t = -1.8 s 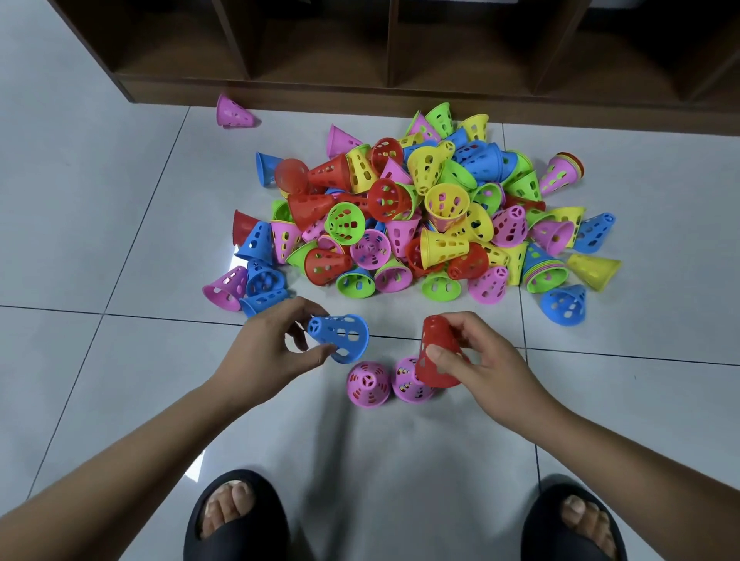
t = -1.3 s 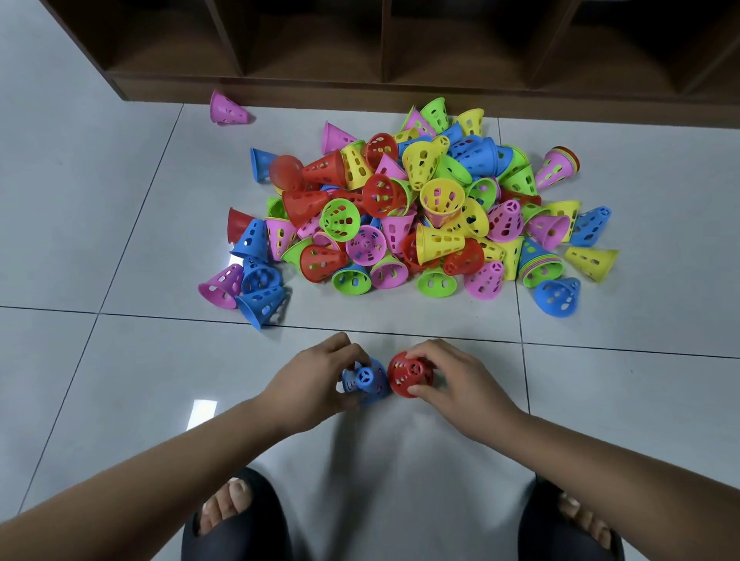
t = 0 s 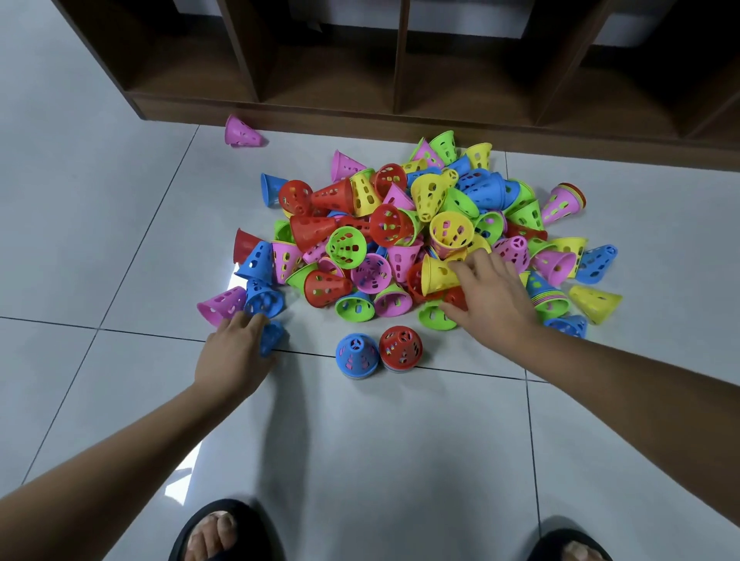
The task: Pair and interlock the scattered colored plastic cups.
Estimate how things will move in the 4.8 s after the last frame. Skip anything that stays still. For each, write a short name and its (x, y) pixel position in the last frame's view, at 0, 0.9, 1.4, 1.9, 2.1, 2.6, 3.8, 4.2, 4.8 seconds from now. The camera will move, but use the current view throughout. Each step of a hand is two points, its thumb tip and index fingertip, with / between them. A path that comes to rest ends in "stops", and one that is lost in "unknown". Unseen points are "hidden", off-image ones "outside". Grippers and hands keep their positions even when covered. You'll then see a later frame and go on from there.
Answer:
blue perforated cup: (269, 337) (355, 335) (356, 358) (355, 360) (355, 360) (355, 360) hidden hidden hidden
yellow perforated cup: (439, 275) (430, 318) (397, 343) (401, 342) (401, 342) (401, 342) hidden hidden hidden
blue perforated cup: (265, 300) (265, 300) (265, 300) (274, 297) (261, 288) (271, 316) (354, 360) stops
blue perforated cup: (256, 264) (256, 264) (256, 264) (260, 250) (252, 246) (136, 275) (136, 275) (136, 275) (107, 260)
pink perforated cup: hidden hidden hidden hidden hidden (445, 242) (400, 338) (392, 342) (392, 342)
yellow perforated cup: (451, 232) (451, 232) (451, 232) (448, 232) (451, 237) (458, 238) (458, 262) stops
left hand: (271, 359)/(264, 327) (371, 346)/(354, 312) (366, 376)/(358, 339) (287, 311)/(285, 286) (287, 294)/(273, 281) (285, 320)/(274, 316) (360, 371)/(364, 342) (325, 336)/(320, 314) (140, 304)/(125, 267)
right hand: (444, 306)/(460, 268) (439, 340)/(447, 317) (405, 344)/(402, 323) (455, 261)/(454, 242) (463, 264)/(467, 253) (454, 254)/(463, 257) (427, 328)/(419, 327) (428, 303)/(424, 301) (406, 299)/(412, 291)

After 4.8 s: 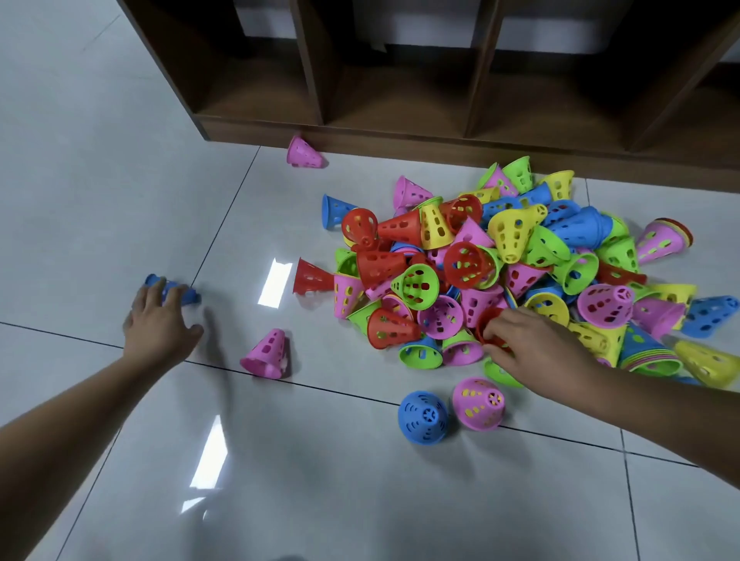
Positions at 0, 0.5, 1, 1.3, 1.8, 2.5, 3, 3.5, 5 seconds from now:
blue perforated cup: (172, 290) (177, 303) (241, 289) (324, 319) (436, 419) (423, 417) (423, 417) (423, 417) hidden
red perforated cup: (493, 325) (493, 328) (494, 322) (516, 320) (490, 395) (474, 402) (474, 402) (474, 402) hidden
pink perforated cup: (267, 356) (267, 356) (267, 356) (267, 356) (267, 356) (267, 356) (269, 352) (266, 362) (429, 416)
green perforated cup: (501, 372) (501, 372) (501, 372) (501, 372) (501, 372) (501, 372) (500, 369) (507, 370) (491, 405)
left hand: (198, 332)/(186, 293) (169, 317)/(161, 286) (257, 304)/(241, 288) (343, 324)/(325, 304) (450, 434)/(438, 391) (403, 416)/(388, 369) (279, 350)/(253, 338) (289, 372)/(261, 367) (458, 437)/(445, 392)
right hand: (486, 349)/(492, 341) (485, 350)/(493, 346) (511, 329)/(520, 331) (548, 314)/(545, 317) (526, 386)/(512, 390) (525, 369)/(522, 361) (503, 369)/(521, 360) (487, 365)/(502, 341) (485, 420)/(475, 365)

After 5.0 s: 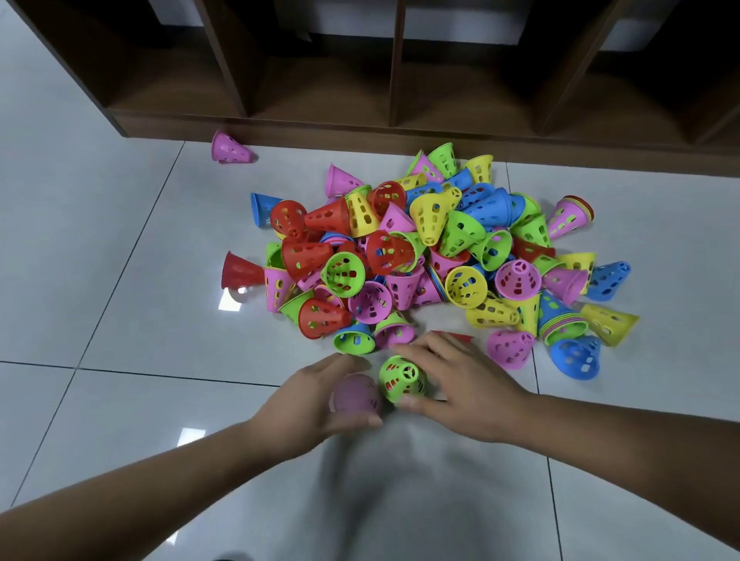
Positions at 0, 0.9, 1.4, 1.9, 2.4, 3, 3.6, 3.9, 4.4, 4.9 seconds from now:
red perforated cup: (456, 339) (449, 361) (450, 366) (455, 325) (410, 372) (398, 378) stops
green perforated cup: (354, 342) (330, 350) (303, 364) (305, 383) (301, 386) (355, 384) (353, 402) stops
blue perforated cup: (355, 333) (342, 341) (336, 343) (336, 343) (336, 343) (336, 343) (336, 343) (340, 352) (330, 361) (329, 361)
green perforated cup with pink lining: (394, 330) (394, 330) (394, 330) (394, 330) (394, 330) (394, 330) (392, 332) (417, 334) (432, 340) (432, 325)
left hand: (377, 412)/(368, 372) (308, 338)/(303, 338) (284, 356)/(282, 350) (301, 373)/(291, 358) (314, 394)/(288, 377) (371, 409)/(350, 354) (353, 384)/(349, 357) (334, 368)/(337, 339) (340, 369)/(317, 351) (340, 376)/(323, 335)
right hand: (402, 393)/(396, 344) (462, 355)/(454, 341) (460, 389)/(459, 354) (441, 344)/(457, 324) (401, 392)/(415, 353) (405, 405)/(394, 355) (389, 316)/(418, 329) (408, 332)/(427, 325) (413, 340)/(430, 307) (421, 336)/(425, 299)

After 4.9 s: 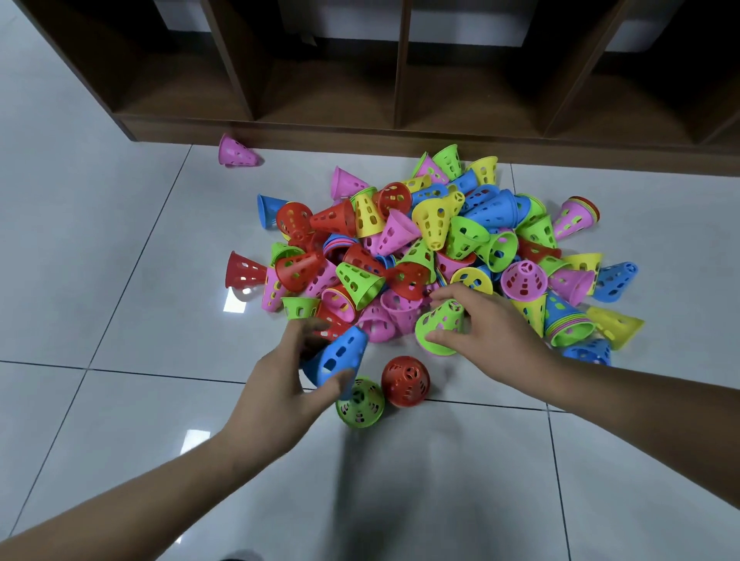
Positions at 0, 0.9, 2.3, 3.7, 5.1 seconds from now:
blue perforated cup: (338, 361) (357, 397) (360, 399) hidden hidden
green perforated cup with pink lining: (439, 326) (404, 384) (406, 383) hidden hidden
red perforated cup: (330, 323) (330, 323) (317, 329) (357, 388) (357, 388)
pink perforated cup: (402, 309) (402, 309) (447, 336) (405, 382) (407, 383)
red perforated cup: (407, 280) (407, 280) (407, 280) (407, 280) (450, 336)
left hand: (348, 376)/(331, 336) (366, 417)/(360, 382) (340, 342)/(323, 312) (330, 359)/(336, 346) (310, 329)/(305, 303)
right hand: (429, 336)/(432, 300) (396, 399)/(394, 369) (467, 326)/(466, 328) (409, 387)/(399, 369) (435, 342)/(449, 330)

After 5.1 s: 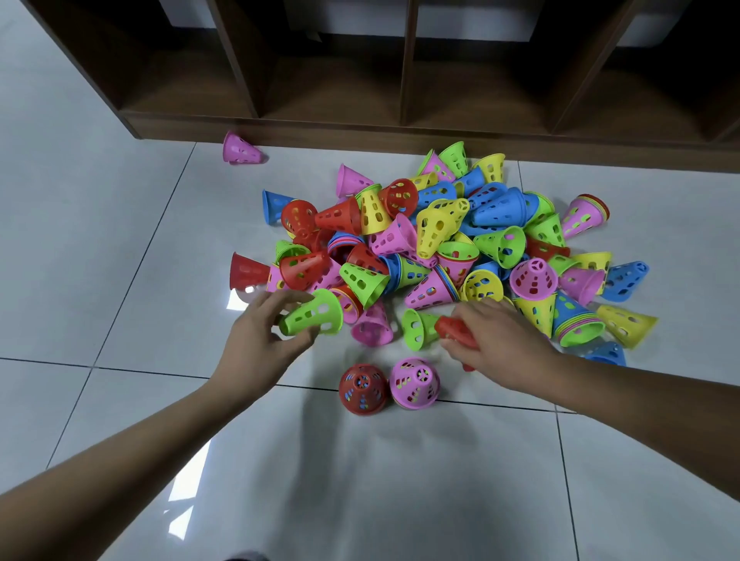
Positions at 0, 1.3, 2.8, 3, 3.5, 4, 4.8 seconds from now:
green perforated cup: (314, 315) (364, 389) (364, 389) (364, 389) hidden hidden hidden
red perforated cup: (458, 337) (418, 388) (418, 388) (418, 388) (418, 388) (418, 388) hidden
red perforated cup: (303, 271) (303, 271) (359, 334) (377, 372) (365, 388) stops
green perforated cup: (420, 329) (420, 329) (417, 339) (414, 340) (427, 322) (432, 342) (420, 396)
left hand: (316, 328)/(312, 302) (338, 334)/(341, 322) (364, 348)/(348, 294) (377, 388)/(377, 331) (362, 407)/(372, 367) (366, 405)/(374, 364) (373, 381)/(369, 353)
right hand: (443, 342)/(457, 330) (461, 368)/(434, 341) (440, 359)/(425, 305) (428, 345)/(406, 311) (443, 309)/(447, 319) (453, 336)/(451, 337) (438, 366)/(428, 380)

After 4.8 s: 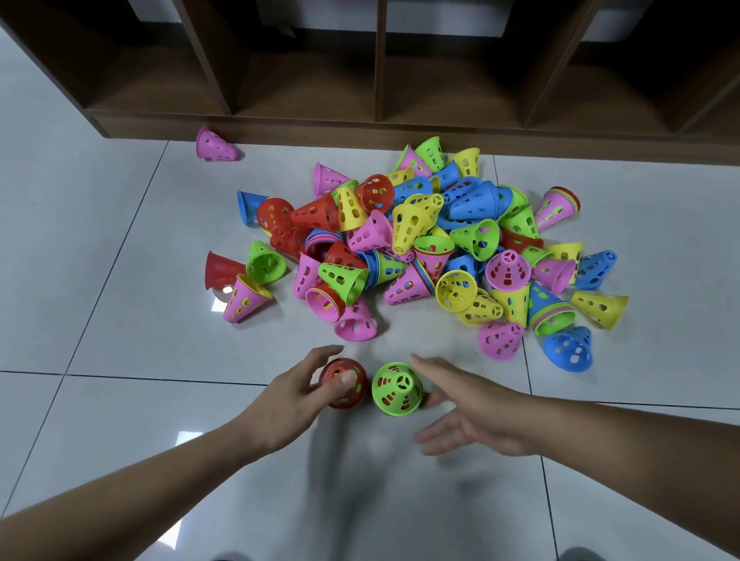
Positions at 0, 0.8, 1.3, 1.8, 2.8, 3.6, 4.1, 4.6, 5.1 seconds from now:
red perforated cup: (343, 383) (475, 405) (598, 412) (607, 400) stops
green perforated cup: (397, 389) (524, 408) (650, 417) (668, 415) stops
pink perforated cup: (501, 339) (501, 339) (501, 339) (512, 341) (464, 379) (377, 356) stops
blue perforated cup: (569, 348) (569, 348) (569, 348) (569, 348) (585, 364) (487, 327) (431, 351) stops
pink perforated cup: (356, 323) (356, 323) (356, 323) (356, 323) (356, 323) (356, 323) (356, 323) (359, 324) (327, 351)
yellow perforated cup: (481, 309) (481, 309) (481, 309) (481, 309) (481, 309) (481, 309) (481, 309) (479, 307) (474, 349)
left hand: (348, 375)/(346, 348) (506, 416)/(476, 375) (609, 444)/(592, 382) (521, 356)/(533, 328) (470, 373)/(470, 356) (383, 356)/(386, 328) (374, 366)/(383, 345) (365, 330)/(363, 310) (356, 356)/(339, 339)
right hand: (413, 358)/(405, 373) (537, 385)/(518, 408) (665, 399)/(643, 421) (654, 336)/(660, 354) (568, 347)/(583, 352) (477, 341)/(478, 303) (430, 364)/(439, 340) (494, 335)/(494, 310) (481, 361)/(480, 331)

